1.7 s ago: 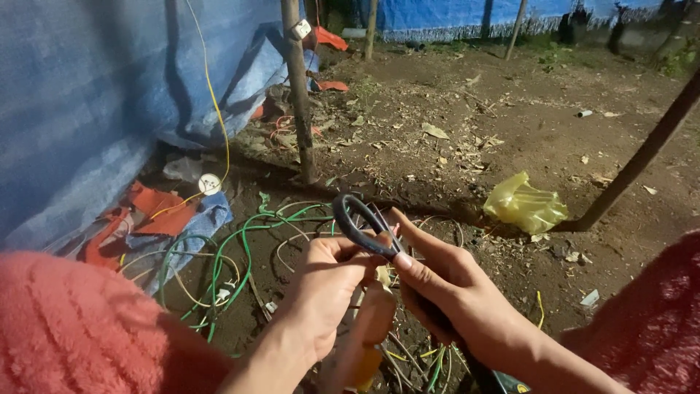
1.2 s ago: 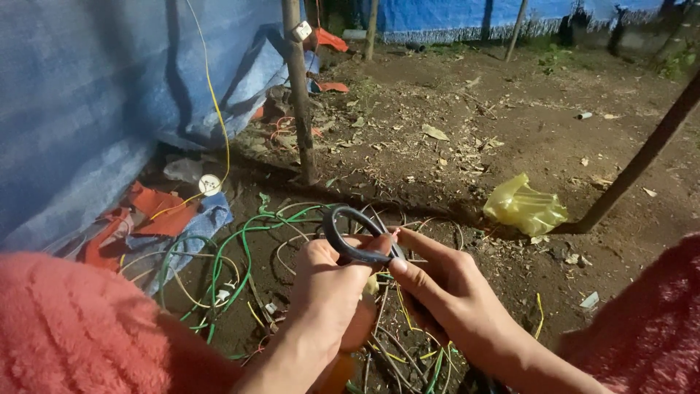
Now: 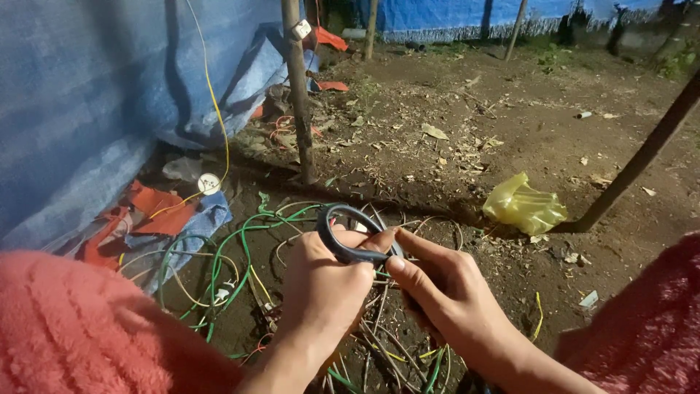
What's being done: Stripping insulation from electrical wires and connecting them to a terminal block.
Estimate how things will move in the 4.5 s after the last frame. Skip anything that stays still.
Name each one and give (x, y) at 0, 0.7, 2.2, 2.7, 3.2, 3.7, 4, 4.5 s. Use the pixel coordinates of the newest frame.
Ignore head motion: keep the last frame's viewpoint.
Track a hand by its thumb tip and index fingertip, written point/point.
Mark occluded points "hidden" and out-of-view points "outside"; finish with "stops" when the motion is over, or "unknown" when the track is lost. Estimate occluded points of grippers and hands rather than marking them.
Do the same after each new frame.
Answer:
black scissors: (396, 263) (405, 268) (414, 266) (416, 266) (418, 267) (403, 267) (399, 265) (405, 267)
white and yellow terminal block with red wires: (350, 334) (356, 322) (374, 327) (372, 324) (368, 324) (356, 325) (351, 325) (357, 318)
left hand: (386, 236)/(383, 259) (370, 247)/(374, 241) (376, 265)/(398, 258) (370, 271)/(395, 254) (377, 268)/(398, 262) (372, 257)/(383, 261) (374, 258)/(382, 272) (391, 238)/(396, 270)
right hand: (390, 266)/(384, 229) (400, 258)/(365, 233) (407, 247)/(400, 262) (411, 250)/(394, 247) (413, 253)/(397, 250) (394, 265)/(383, 255) (392, 269)/(382, 264) (402, 261)/(391, 270)

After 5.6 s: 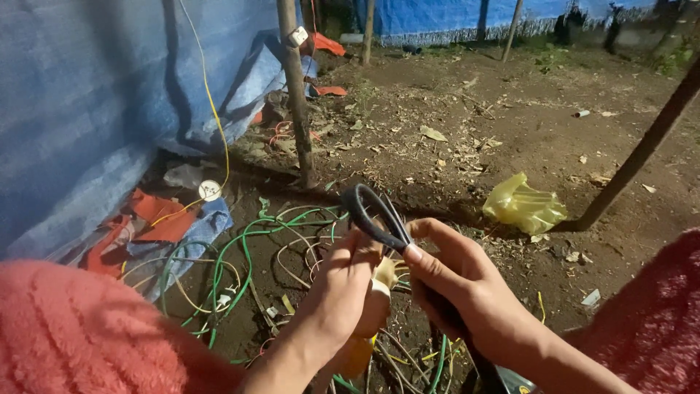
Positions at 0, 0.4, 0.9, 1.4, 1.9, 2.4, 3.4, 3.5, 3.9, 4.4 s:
black scissors: (418, 266) (414, 269) (428, 256) (414, 271) (420, 261) (405, 268) (416, 269) stops
white and yellow terminal block with red wires: (370, 321) (366, 321) (370, 327) (375, 330) (403, 320) (378, 325) (369, 324) (369, 324) (366, 326) (384, 300)
left hand: (375, 235)/(390, 269) (379, 240)/(397, 262) (369, 248)/(388, 215) (367, 253)/(375, 221) (357, 280)/(395, 250) (354, 255)/(374, 238) (388, 260)/(402, 277) (395, 263)/(400, 295) (405, 258)/(408, 277) (396, 253)/(409, 268)
right hand: (411, 250)/(393, 244) (403, 253)/(378, 217) (428, 233)/(422, 259) (411, 246)/(383, 253) (423, 245)/(393, 234) (396, 264)/(384, 216) (410, 253)/(392, 226) (413, 256)/(394, 229) (410, 257)/(391, 238) (410, 255)/(393, 244)

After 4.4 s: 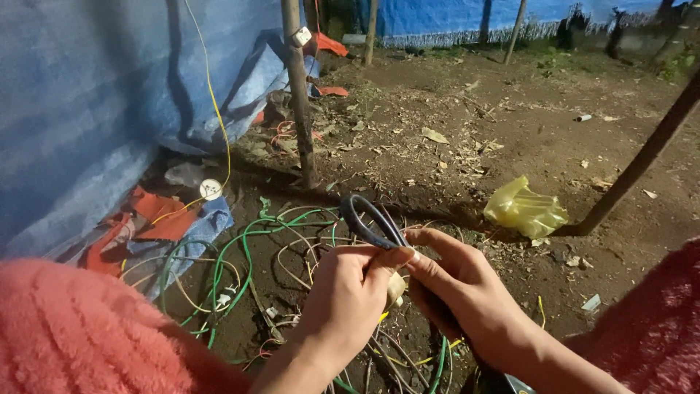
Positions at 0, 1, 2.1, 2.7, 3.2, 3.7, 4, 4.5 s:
black scissors: (416, 270) (449, 253) (447, 265) stops
white and yellow terminal block with red wires: (385, 304) (371, 319) (358, 307) (360, 305) (360, 303) (361, 299) (359, 284) (361, 282)
left hand: (398, 257)/(410, 272) (370, 229)/(381, 275) (359, 223)/(377, 257) (358, 221)/(374, 259) (354, 220)/(373, 264) (359, 219)/(379, 232) (364, 223)/(378, 235) (357, 220)/(369, 228)
right hand: (412, 259)/(395, 247) (443, 229)/(441, 254) (437, 231)/(374, 225) (435, 239)/(474, 274) (434, 239)/(475, 276) (434, 237)/(383, 223) (432, 236)/(385, 227) (434, 235)/(376, 218)

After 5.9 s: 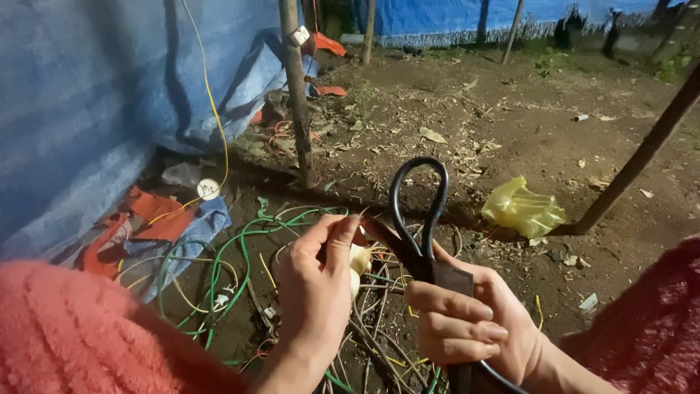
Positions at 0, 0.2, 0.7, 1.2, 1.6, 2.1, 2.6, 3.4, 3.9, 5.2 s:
black scissors: (437, 277) (437, 278) (434, 280) (432, 281) (427, 285) (409, 299) (408, 300) (402, 307) (410, 298) (446, 259)
white and yellow terminal block with red wires: (354, 281) (357, 282) (360, 286) (376, 338) (377, 335) (375, 346) (376, 347) (371, 347) (388, 343) (372, 306)
left hand: (353, 221)/(361, 227) (358, 223)/(369, 229) (349, 245)/(360, 242) (363, 246)/(380, 265) (365, 268)/(377, 272) (364, 283)/(363, 297) (361, 286)/(362, 299) (363, 300)/(358, 289) (370, 282)/(370, 281) (385, 243)/(404, 251)
right hand: (435, 242)/(387, 230) (442, 229)/(425, 261) (434, 240)/(405, 245) (431, 241)/(425, 262) (420, 253)/(455, 292) (407, 271)/(435, 307) (404, 275)/(439, 311) (397, 286)/(424, 321) (406, 274)/(432, 309) (445, 225)/(476, 261)

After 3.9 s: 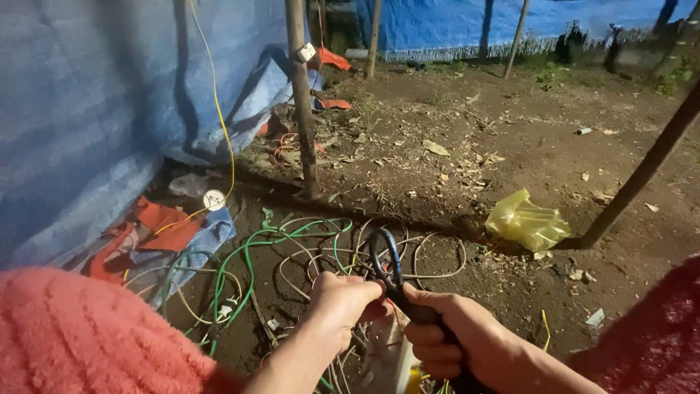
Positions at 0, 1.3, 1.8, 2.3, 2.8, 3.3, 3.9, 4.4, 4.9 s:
black scissors: (416, 311) (452, 272) (468, 260) (467, 264) (468, 266) (465, 277) (475, 267) (440, 284) (427, 289)
white and yellow terminal block with red wires: (394, 356) (378, 318) (377, 304) (388, 341) (376, 334) (383, 339) (387, 342) (373, 338) (381, 340)
left hand: (376, 294)/(376, 293) (391, 255)/(410, 263) (387, 249)/(389, 226) (402, 250)/(406, 248) (393, 240)/(402, 236) (386, 253)/(399, 234) (395, 243)/(395, 234) (377, 246)/(390, 233) (381, 249)/(387, 250)
right hand: (412, 287)/(438, 322) (452, 239)/(483, 274) (465, 223)/(497, 261) (462, 227)/(500, 267) (462, 234)/(462, 242) (460, 236)/(433, 229) (471, 221)/(452, 222) (427, 265)/(398, 216) (417, 279)/(403, 213)

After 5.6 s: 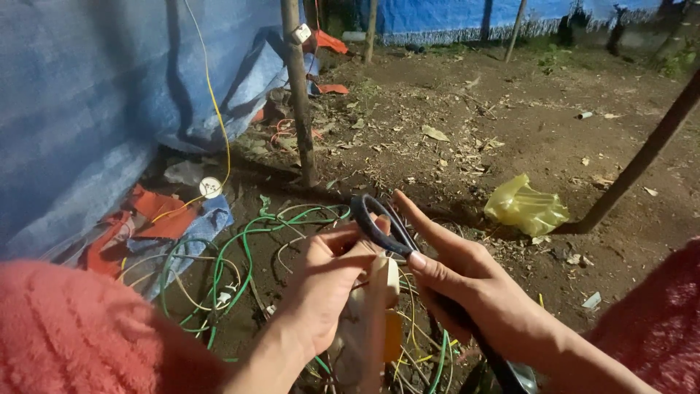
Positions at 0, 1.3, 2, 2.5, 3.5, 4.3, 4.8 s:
black scissors: (421, 268) (402, 267) stops
left hand: (379, 238)/(383, 229) (380, 248)/(375, 238) (377, 229)/(381, 237) (377, 229)/(379, 237) (370, 230)/(378, 250) (371, 230)/(385, 251) (367, 233)/(378, 244)
right hand: (413, 260)/(396, 194) (395, 267)/(386, 205) (388, 265)/(379, 209) (384, 267)/(381, 213) (388, 267)/(384, 211) (390, 270)/(389, 212) (383, 269)/(385, 219)

